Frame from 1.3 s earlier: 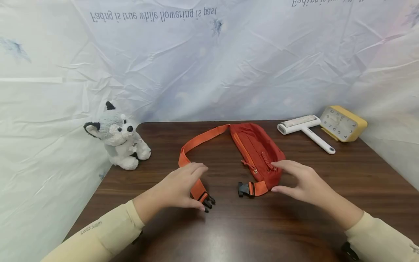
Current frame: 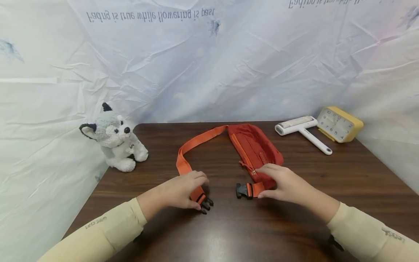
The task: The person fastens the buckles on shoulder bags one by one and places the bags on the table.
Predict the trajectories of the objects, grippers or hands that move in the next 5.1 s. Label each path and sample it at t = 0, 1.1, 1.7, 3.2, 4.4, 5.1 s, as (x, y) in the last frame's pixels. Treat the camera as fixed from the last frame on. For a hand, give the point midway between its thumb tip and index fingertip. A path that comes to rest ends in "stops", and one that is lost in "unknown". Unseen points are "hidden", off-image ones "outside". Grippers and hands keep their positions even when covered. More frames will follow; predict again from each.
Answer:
left hand: (206, 198) (203, 204) (202, 207) (205, 199) (206, 193) (206, 189)
right hand: (259, 185) (252, 194) (250, 196) (250, 191) stops

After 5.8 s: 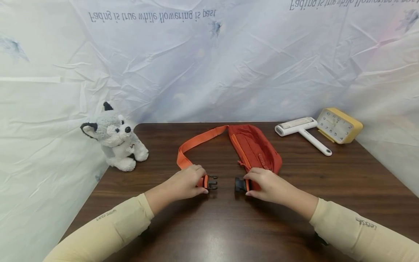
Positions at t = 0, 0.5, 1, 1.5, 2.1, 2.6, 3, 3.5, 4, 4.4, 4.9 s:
left hand: (208, 186) (209, 187) (212, 187) (214, 187) (215, 187) stops

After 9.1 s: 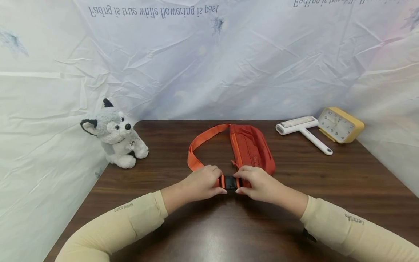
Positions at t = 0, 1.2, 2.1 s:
left hand: (225, 187) (225, 193) (224, 196)
right hand: (236, 186) (237, 194) (237, 198)

